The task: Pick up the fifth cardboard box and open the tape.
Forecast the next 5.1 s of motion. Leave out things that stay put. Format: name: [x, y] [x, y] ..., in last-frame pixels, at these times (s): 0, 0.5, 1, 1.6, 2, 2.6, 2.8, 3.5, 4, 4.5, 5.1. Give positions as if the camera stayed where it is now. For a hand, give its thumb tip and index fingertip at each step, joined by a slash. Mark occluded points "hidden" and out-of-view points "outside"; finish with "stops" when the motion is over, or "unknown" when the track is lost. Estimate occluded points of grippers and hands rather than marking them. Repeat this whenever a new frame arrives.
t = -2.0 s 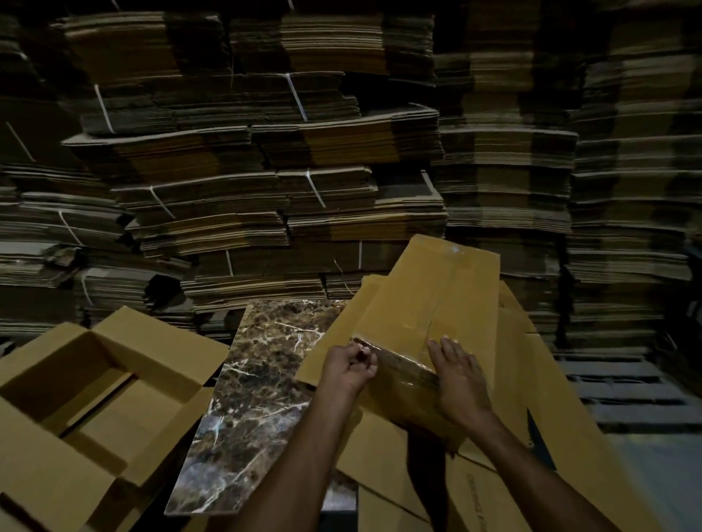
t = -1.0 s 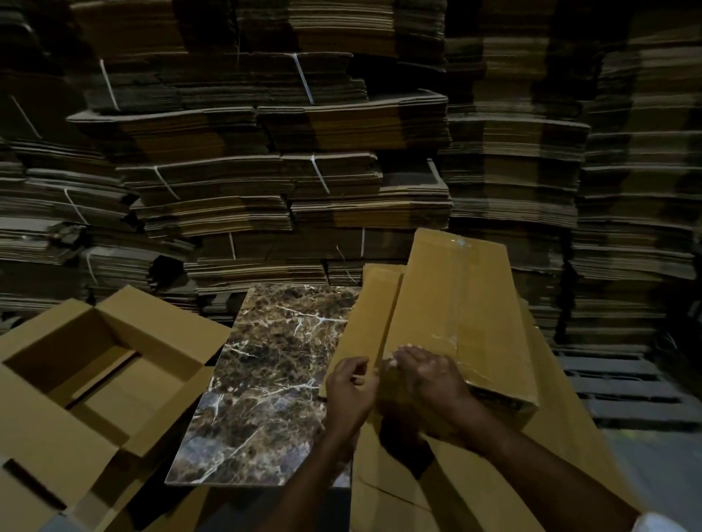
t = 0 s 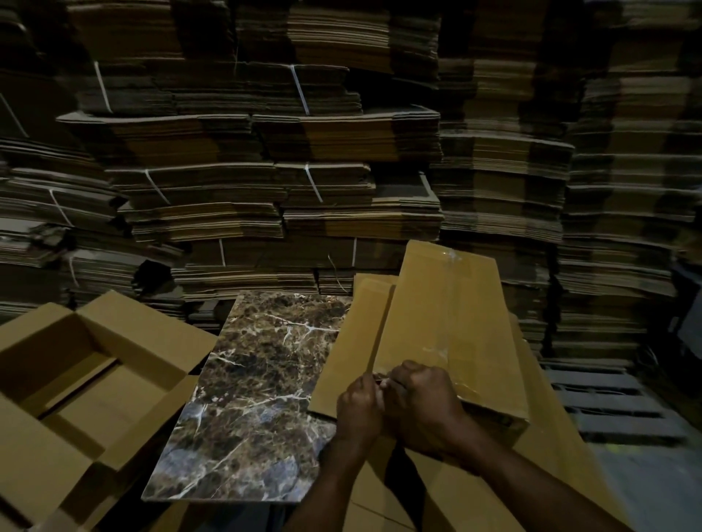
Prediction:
taped brown cardboard box: [448, 336] [443, 336] [444, 334] [445, 333] [457, 333] [451, 333] [451, 333] [454, 336] [457, 339] [456, 335] [467, 338]
clear packing tape strip: [448, 322] [448, 322] [448, 322] [448, 322] [448, 322] [448, 322] [449, 324] [454, 325] [454, 325] [451, 322] [463, 325]
left hand: [378, 386]/[373, 382] [359, 377]/[354, 378] [357, 373]/[364, 385] [344, 347]/[347, 338] [398, 382]/[391, 381] [379, 384]/[386, 373] [375, 388]/[384, 375] [373, 379]/[380, 370] [405, 388]/[403, 372] [393, 375]/[398, 369] [392, 372]/[397, 364]
right hand: [388, 386]/[391, 388] [378, 383]/[385, 382] [379, 387]/[385, 385] [377, 398]/[381, 383] [387, 372]/[384, 381] [432, 360]/[420, 376] [460, 377]/[441, 389] [453, 363]/[447, 373] [412, 395]/[416, 387] [413, 389]/[414, 383] [433, 396]/[429, 387]

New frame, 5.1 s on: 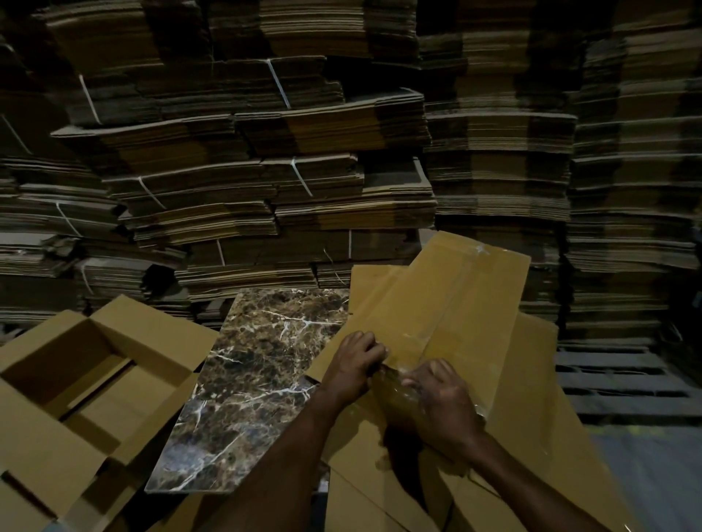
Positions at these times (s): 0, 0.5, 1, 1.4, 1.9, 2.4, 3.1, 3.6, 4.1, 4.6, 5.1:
taped brown cardboard box: [448, 327] [455, 331] [456, 331] [448, 329] [447, 328] [449, 328] [454, 328] [454, 328] [452, 326] [462, 330] [462, 332]
clear packing tape strip: [444, 314] [454, 317] [455, 310] [448, 310] [448, 310] [450, 310] [451, 311] [453, 310] [455, 308] [459, 315] [459, 314]
left hand: [375, 364]/[380, 356] [372, 370]/[381, 358] [372, 356]/[371, 346] [385, 373]/[389, 369] [383, 371]/[387, 371] [398, 384]/[400, 393] [395, 355]/[389, 349] [391, 346]/[393, 373] [382, 347]/[386, 372] [410, 373]/[411, 386] [405, 369]/[414, 375]
right hand: [412, 386]/[408, 378] [416, 401]/[413, 388] [415, 348]/[415, 362] [403, 346]/[405, 361] [401, 346]/[401, 361] [407, 339]/[409, 356] [404, 370]/[406, 367] [408, 359]/[409, 364] [426, 355]/[429, 354] [416, 356]/[420, 360] [406, 347]/[413, 364]

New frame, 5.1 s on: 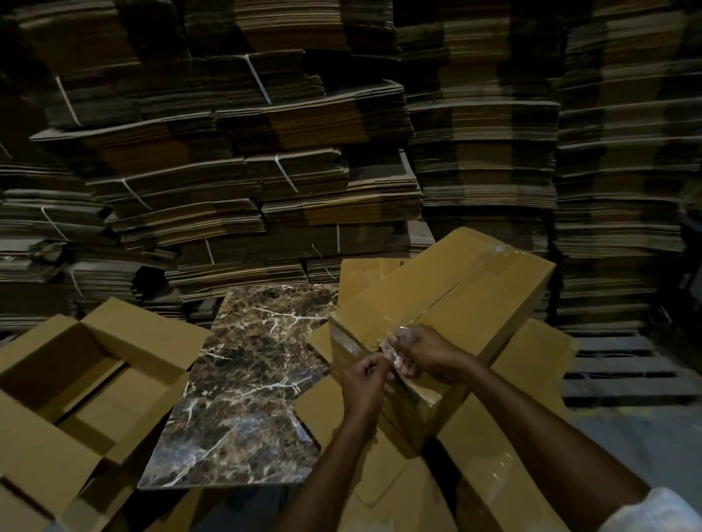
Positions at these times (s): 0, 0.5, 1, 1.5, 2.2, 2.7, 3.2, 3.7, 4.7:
taped brown cardboard box: [441, 320] [440, 319] [441, 319] [441, 320] [437, 318] [432, 319] [433, 322] [439, 323] [451, 331]
left hand: [387, 359]/[395, 364] [384, 351]/[396, 370] [396, 361]/[395, 354] [396, 360]/[402, 360] [393, 363]/[401, 375] [379, 351]/[385, 358] [388, 363]/[396, 372] [403, 406]/[409, 403] [396, 424]/[408, 441]
right hand: [387, 337]/[394, 354] [388, 330]/[388, 352] [396, 340]/[397, 354] [424, 346]/[442, 333] [409, 377]/[408, 380] [393, 366]/[397, 376] [399, 356]/[402, 361] [425, 384]/[414, 373] [427, 411]/[402, 379]

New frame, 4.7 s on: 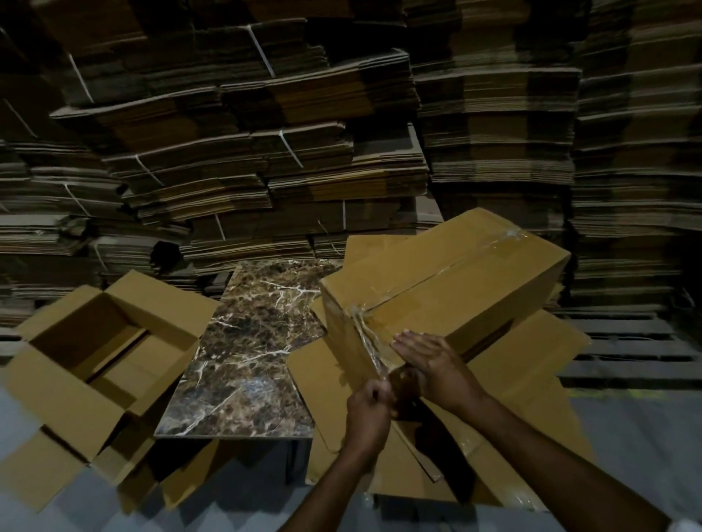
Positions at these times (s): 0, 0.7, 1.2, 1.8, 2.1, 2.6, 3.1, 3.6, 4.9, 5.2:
taped brown cardboard box: [441, 302] [436, 301] [428, 299] [419, 293] [425, 300] [422, 302] [388, 311] [383, 316] [354, 304] [367, 302]
clear packing tape strip: [422, 281] [413, 280] [409, 274] [318, 302] [315, 289] [378, 259] [431, 288] [448, 293] [421, 318] [413, 324]
left hand: [384, 386]/[393, 401] [314, 333]/[307, 331] [300, 265]/[302, 278] [266, 294]/[268, 304] [299, 307]/[286, 301] [331, 311]/[324, 323] [277, 294]/[271, 296] [366, 357]/[363, 288] [354, 362]/[392, 298] [369, 380]/[385, 304]
right hand: [415, 377]/[392, 346] [375, 374]/[381, 343] [362, 371]/[373, 348] [324, 303]/[330, 308] [333, 278]/[331, 291] [389, 269]/[392, 273] [432, 264]/[447, 256] [394, 285]/[400, 290] [420, 305]/[424, 317] [409, 320]/[410, 317]

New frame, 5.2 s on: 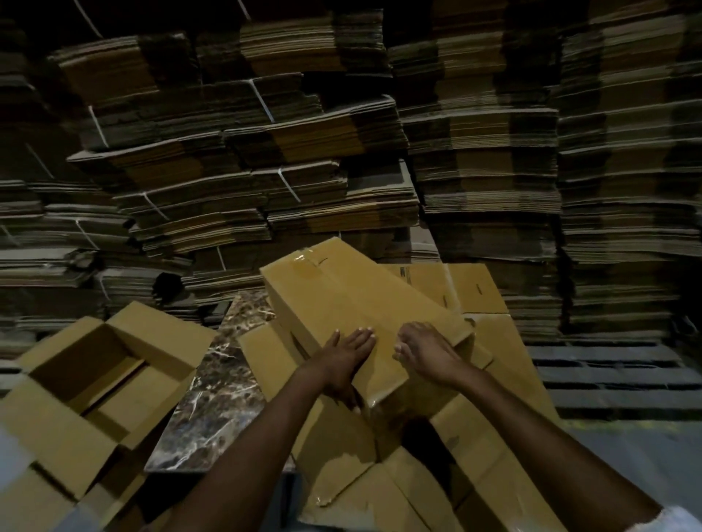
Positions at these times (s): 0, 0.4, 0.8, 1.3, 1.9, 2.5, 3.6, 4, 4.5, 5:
taped brown cardboard box: [356, 329] [367, 334] [375, 339] [380, 339] [385, 338] [379, 332] [370, 342] stops
clear packing tape strip: [401, 351] [410, 356] [423, 378] [421, 370] [426, 360] [403, 391] [430, 382] [403, 384] [391, 403] [392, 407]
left hand: [360, 408]/[375, 331] [358, 411]/[371, 335] [354, 410]/[377, 338] [408, 360]/[411, 352] [425, 359]/[417, 361] [372, 318]/[379, 325] [425, 353]/[438, 342] [381, 373]/[382, 363] [378, 408]/[378, 405] [381, 408]/[376, 399]
right hand: [398, 347]/[398, 344] [418, 337]/[410, 342] [447, 374]/[440, 370] [421, 369]/[430, 355] [435, 349]/[431, 366] [410, 363]/[438, 352] [437, 344]/[415, 359] [420, 366]/[426, 360] [403, 399]/[400, 387] [393, 412]/[408, 397]

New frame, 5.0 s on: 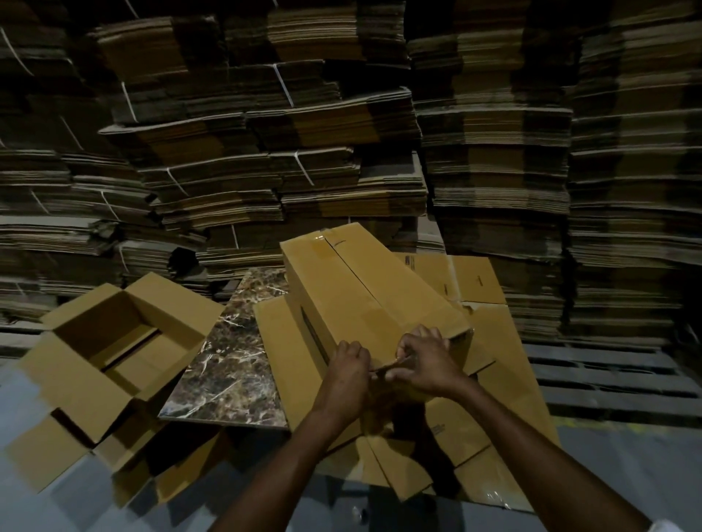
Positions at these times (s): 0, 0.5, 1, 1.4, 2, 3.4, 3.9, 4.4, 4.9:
taped brown cardboard box: [371, 309] [380, 309] [376, 313] [371, 314] [365, 314] [378, 311] [385, 319] [391, 314] [394, 316]
clear packing tape strip: [386, 369] [390, 374] [386, 371] [383, 372] [380, 371] [413, 386] [463, 368] [486, 352] [480, 348]
left hand: [376, 368]/[372, 360] [365, 389]/[371, 380] [347, 379]/[350, 367] [345, 376]/[350, 373] [341, 387]/[348, 387] [373, 384]/[369, 369] [350, 384]/[359, 358] [398, 370]/[391, 342] [420, 370]/[425, 350]
right hand: [387, 373]/[401, 361] [396, 377]/[408, 367] [386, 380]/[408, 371] [386, 380]/[406, 368] [386, 377]/[405, 366] [413, 362]/[409, 370] [488, 368]/[474, 372] [511, 334]/[537, 327] [494, 366]/[483, 372]

